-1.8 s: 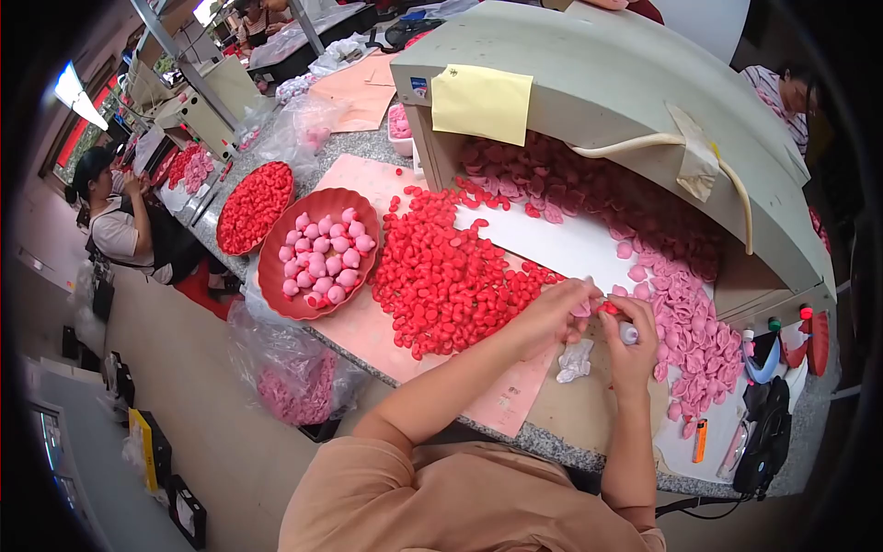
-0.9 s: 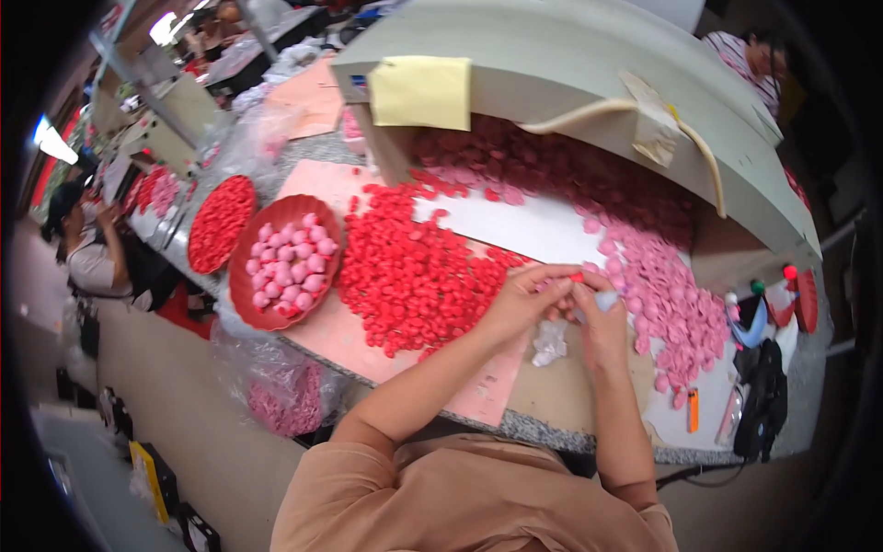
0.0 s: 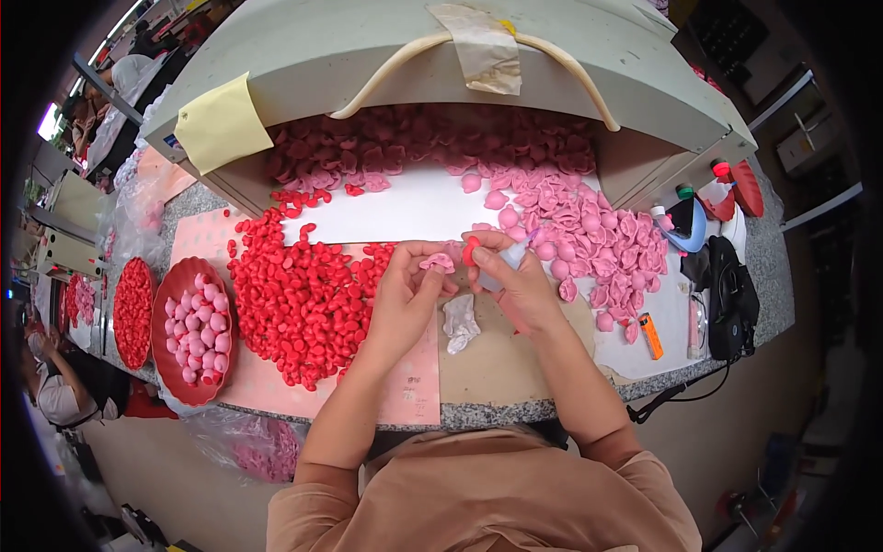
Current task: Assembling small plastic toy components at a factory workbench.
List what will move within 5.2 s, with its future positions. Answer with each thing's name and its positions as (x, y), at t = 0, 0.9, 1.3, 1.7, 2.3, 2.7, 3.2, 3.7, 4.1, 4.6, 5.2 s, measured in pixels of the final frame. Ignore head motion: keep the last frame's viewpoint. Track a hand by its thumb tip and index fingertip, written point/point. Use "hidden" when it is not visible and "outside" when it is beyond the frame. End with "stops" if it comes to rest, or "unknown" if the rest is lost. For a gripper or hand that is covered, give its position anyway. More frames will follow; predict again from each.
translucent glue bottle with purple nozzle: (505, 262) (502, 271) (501, 276) (501, 270) (512, 270) (493, 285) (505, 285) (489, 289) (485, 300) (485, 288) (515, 239)
red plastic toy feet piece: (470, 250) (466, 262) (469, 264) (475, 261) (480, 259) (483, 258) (492, 265) (484, 270) (478, 274) (404, 237) (408, 241)
pink plastic toy half shell: (437, 262) (452, 260) (455, 264) hidden hidden hidden hidden hidden (464, 271) (398, 220) (423, 238)
left hand: (440, 269)/(440, 249) (445, 269)/(455, 244) (447, 269)/(465, 255) (448, 267)/(469, 257) (454, 260)/(473, 261) (458, 260)/(477, 251) (464, 268)/(482, 260) (464, 268)/(481, 254) (469, 290)/(470, 250) (379, 230)/(396, 204) (390, 236)/(418, 216)
right hand: (479, 253)/(467, 240) (466, 274)/(455, 261) (464, 277)/(456, 270) (466, 268)/(459, 262) (492, 259)/(483, 252) (481, 261)/(470, 256) (487, 270)/(483, 262) (480, 263)/(474, 262) (484, 258)/(464, 261) (498, 239)/(471, 268) (503, 245)/(494, 237)

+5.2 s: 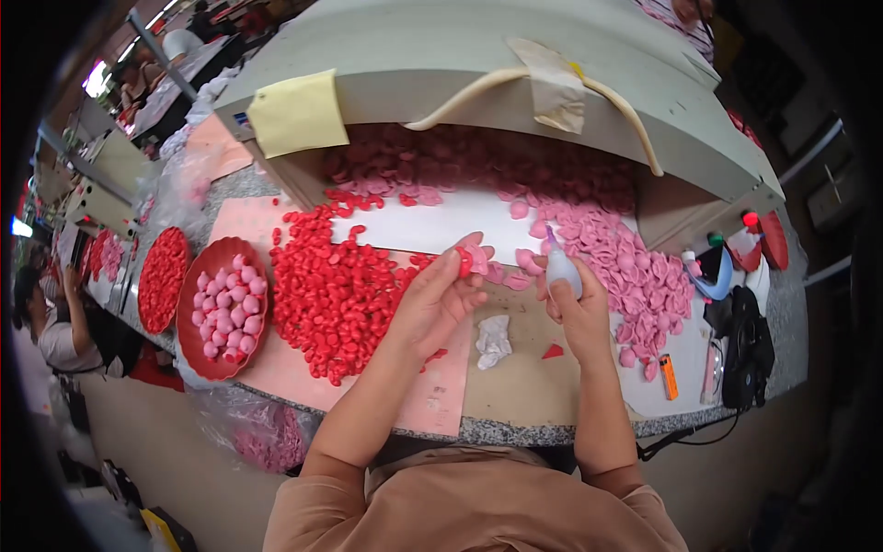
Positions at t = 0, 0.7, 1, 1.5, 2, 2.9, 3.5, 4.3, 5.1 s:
translucent glue bottle with purple nozzle: (561, 273) (577, 282) (573, 282) (572, 283) (572, 283) (571, 285) (571, 285) (574, 286) (580, 282)
red plastic toy feet piece: (464, 261) (482, 279) (484, 282) (487, 284) (490, 285) (487, 289) (487, 287) (496, 287) hidden
pink plastic toy half shell: (477, 259) (497, 283) (498, 286) (501, 287) (503, 289) (501, 291) (502, 287) (501, 275) hidden
left hand: (449, 252)/(474, 239) (473, 272)/(492, 268) (473, 273)/(493, 268) (477, 273)/(498, 269) (483, 275)/(504, 271) (480, 277)/(501, 273) (481, 277)/(503, 269) (486, 283)/(492, 254) unknown
right hand: (551, 277)/(542, 269) (569, 275)/(575, 282) (560, 278)/(572, 283) (553, 282)/(568, 285) (553, 281)/(566, 283) (551, 284)/(566, 282) (554, 283)/(567, 281) (556, 284)/(569, 283) (561, 278)/(577, 279)

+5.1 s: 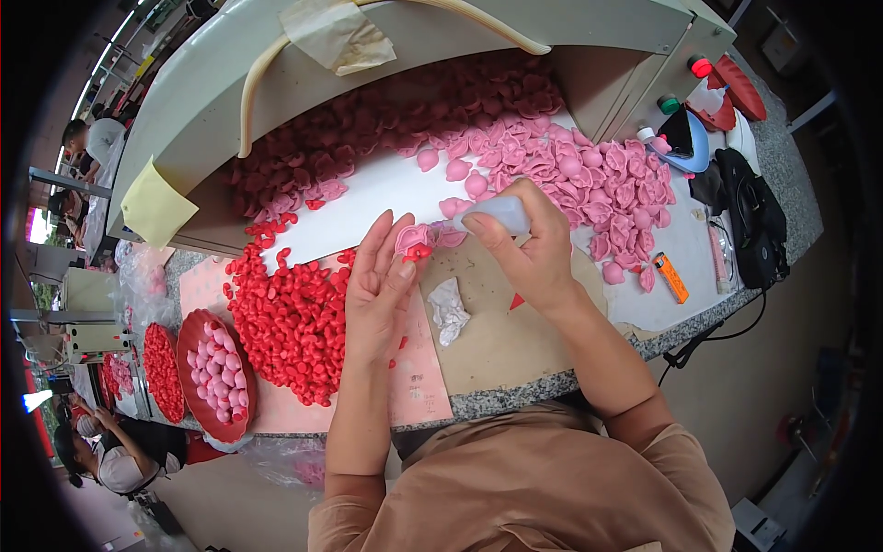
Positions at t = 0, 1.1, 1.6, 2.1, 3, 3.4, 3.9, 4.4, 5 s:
translucent glue bottle with purple nozzle: (495, 217) (493, 222) (489, 226) (493, 220) (488, 223) (485, 225) (483, 228) (530, 182) (572, 266)
red plastic toy feet piece: hidden (416, 249) (410, 247) (417, 252) (412, 266) (413, 267) (414, 268) (348, 247) (359, 252)
pink plastic toy half shell: hidden (407, 237) (403, 235) (412, 238) (416, 251) (417, 252) (418, 254) (354, 233) (368, 238)
pink plastic toy half shell: hidden hidden hidden hidden hidden hidden hidden (512, 229) (561, 248)
right hand: (468, 222)/(492, 214) (468, 226)/(493, 219) (462, 233)/(484, 226) (476, 218)/(493, 220) (477, 213)/(481, 214) (469, 221)/(467, 202) (470, 214)/(488, 226) (506, 181)/(520, 178) (561, 265)/(563, 244)

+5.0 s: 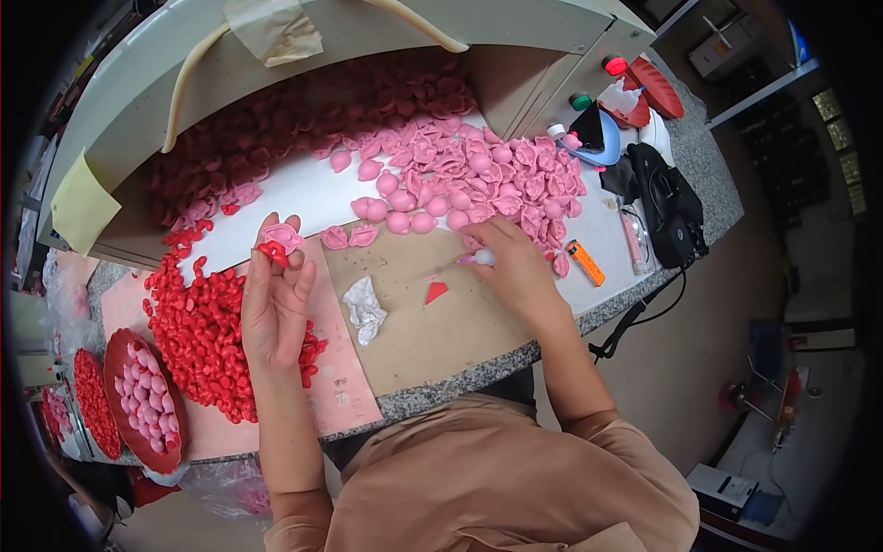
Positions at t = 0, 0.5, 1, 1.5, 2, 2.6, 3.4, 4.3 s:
translucent glue bottle with purple nozzle: (484, 257) (490, 234) (455, 250) (458, 234) (407, 244) (400, 255) (396, 251) (390, 276)
red plastic toy feet piece: (273, 253) (307, 242) (345, 238) (352, 239) (326, 262) (327, 265) (329, 273) hidden
pink plastic toy half shell: (281, 237) (317, 225) (351, 223) (360, 227) (336, 245) (335, 253) (333, 253) (338, 272)
pink plastic toy half shell: (472, 240) (447, 246) (435, 250) (421, 232) (354, 241) (346, 253) (347, 255) (348, 272)
left hand: (252, 255)/(270, 217) (280, 238)/(304, 203) (323, 239)/(341, 202) (328, 239)/(348, 202) (317, 265)/(322, 230) (317, 264)/(325, 231) (332, 278)/(321, 242) (343, 293)/(331, 264)
right hand: (473, 257)/(474, 236) (462, 234)/(475, 218) (442, 261)/(440, 239) (426, 245)/(422, 217) (365, 266)/(351, 223) (360, 270)/(338, 236) (356, 276)/(339, 229) (354, 286)/(337, 246)

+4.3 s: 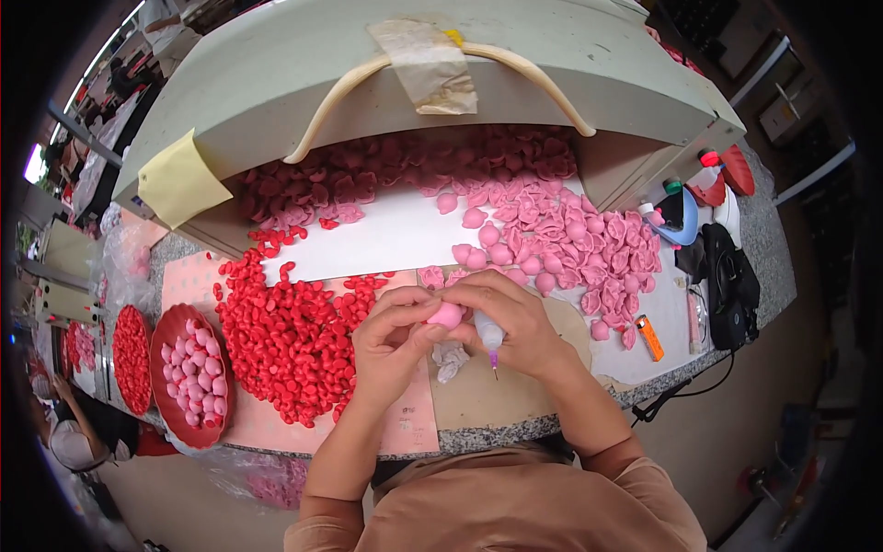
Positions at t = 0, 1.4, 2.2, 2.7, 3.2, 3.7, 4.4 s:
pink plastic toy half shell: (440, 316) (425, 319) (423, 322) (425, 325) (427, 323) (414, 323) (465, 308)
pink plastic toy half shell: (447, 316) (429, 318) (428, 323) (430, 324) (431, 322) (419, 323) (468, 306)
left hand: (440, 335)/(435, 308) (413, 335)/(409, 307) (413, 335)/(410, 310) (412, 340)/(410, 312) (414, 339)/(412, 311) (399, 335)/(395, 303) (458, 317)/(458, 300)
right hand: (451, 331)/(446, 294) (439, 337)/(431, 297) (449, 328)/(434, 306) (450, 331)/(448, 309) (452, 330)/(450, 308) (436, 328)/(430, 314) (485, 316)/(475, 291)

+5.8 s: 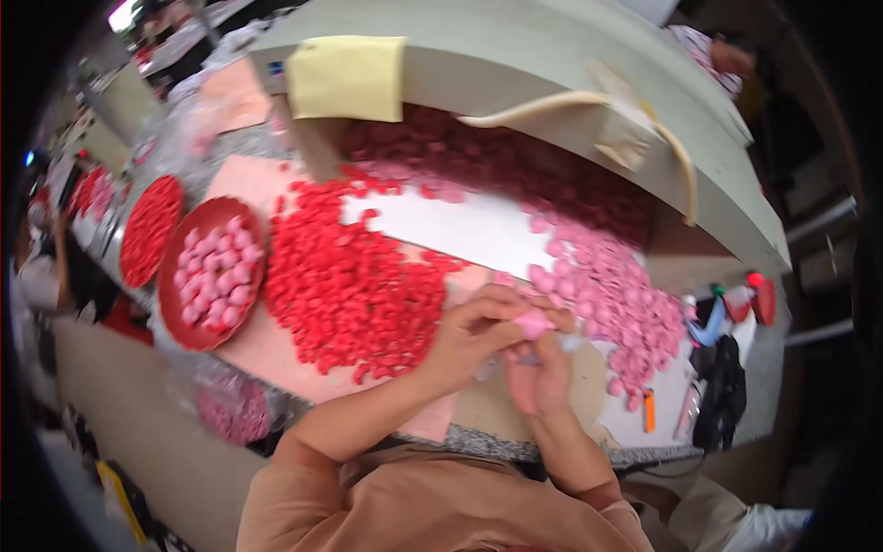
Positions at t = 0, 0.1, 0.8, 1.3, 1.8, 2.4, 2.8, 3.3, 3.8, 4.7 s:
translucent glue bottle with purple nozzle: (560, 339) (568, 339) (563, 338) (557, 347) (558, 351) (580, 320) (558, 328) (553, 341) stops
pink plastic toy half shell: (530, 323) (526, 325) (521, 312) (524, 320) (524, 325) (530, 300) (521, 297) (517, 309) stops
pink plastic toy half shell: (533, 323) (528, 326) (525, 314) (527, 322) (526, 326) (526, 300) (526, 293) (525, 305) stops
left hand: (516, 330)/(520, 314) (509, 332)/(514, 312) (510, 326)/(512, 300) (513, 335)/(519, 310) (514, 338)/(519, 315) (521, 315)/(529, 289) (509, 298)/(520, 284) (504, 305)/(519, 287) (502, 313)/(513, 294) (505, 313)/(514, 293)
right hand: (549, 340)/(550, 315) (548, 337)/(543, 308) (538, 327)/(534, 302) (519, 339)/(534, 307) (521, 338)/(534, 310) (544, 306)/(554, 276) (525, 321)/(542, 290) (519, 331)/(537, 295) stops

